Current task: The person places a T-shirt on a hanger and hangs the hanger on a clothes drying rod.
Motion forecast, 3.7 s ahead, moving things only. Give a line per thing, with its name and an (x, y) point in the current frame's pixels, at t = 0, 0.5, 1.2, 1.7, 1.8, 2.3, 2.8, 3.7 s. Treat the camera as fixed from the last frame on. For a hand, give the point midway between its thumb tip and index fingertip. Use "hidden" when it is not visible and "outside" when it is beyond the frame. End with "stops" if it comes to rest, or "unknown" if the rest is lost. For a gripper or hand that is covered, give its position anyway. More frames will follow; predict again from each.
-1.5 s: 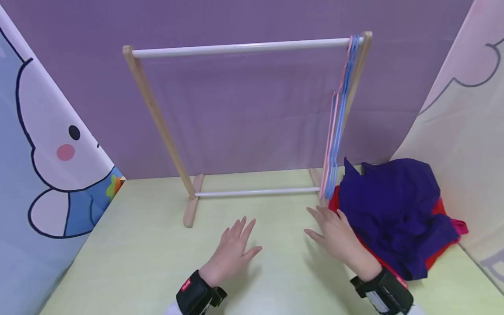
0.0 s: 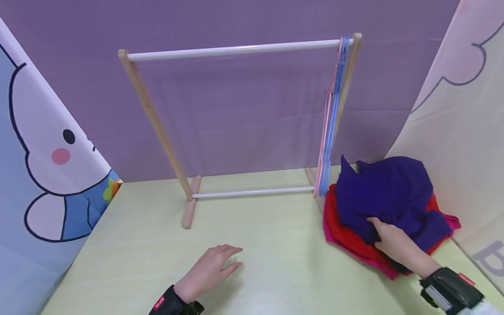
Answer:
dark purple T-shirt: (390, 201) (385, 193) (379, 172) (363, 181) (360, 188) (343, 218) (339, 228) (314, 231)
left hand: (240, 251) (238, 249) (238, 246) (238, 240) (239, 240) (259, 236) (283, 238) (234, 211)
right hand: (362, 229) (368, 200) (377, 139) (364, 143) (358, 153) (319, 199) (295, 219) (301, 245)

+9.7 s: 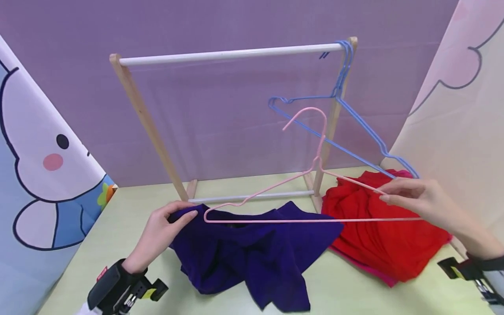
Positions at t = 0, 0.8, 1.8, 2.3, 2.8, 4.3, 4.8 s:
pink wire hanger: (315, 186) (306, 188) (251, 204) (233, 207) (226, 207) (209, 204) (217, 204)
left hand: (198, 206) (205, 215) (223, 210) (228, 207) (221, 209) (206, 208) (216, 207)
right hand: (372, 196) (361, 196) (305, 209) (289, 217) (309, 210) (311, 211) (306, 210)

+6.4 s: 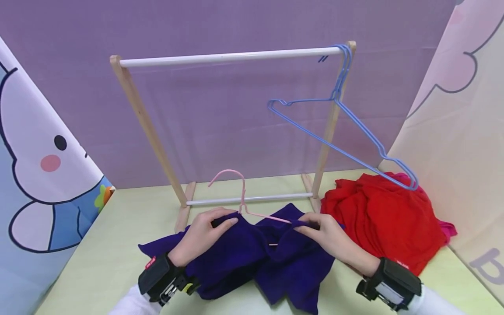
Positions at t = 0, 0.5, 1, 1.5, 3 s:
dark purple T-shirt: (248, 254) (252, 253) (256, 252) (265, 254) (200, 218)
pink wire hanger: (244, 210) (254, 203) (254, 195) (249, 197) (150, 94)
left hand: (236, 215) (221, 218) (207, 213) (211, 195) (147, 178)
right hand: (290, 224) (301, 219) (305, 222) (307, 264) (182, 162)

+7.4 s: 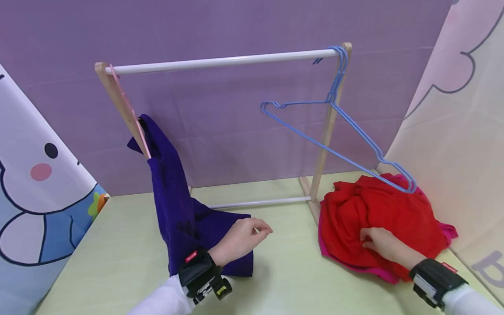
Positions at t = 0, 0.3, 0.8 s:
red T-shirt: (380, 223) (381, 224) (372, 212)
right hand: (353, 241) (356, 231) (358, 193)

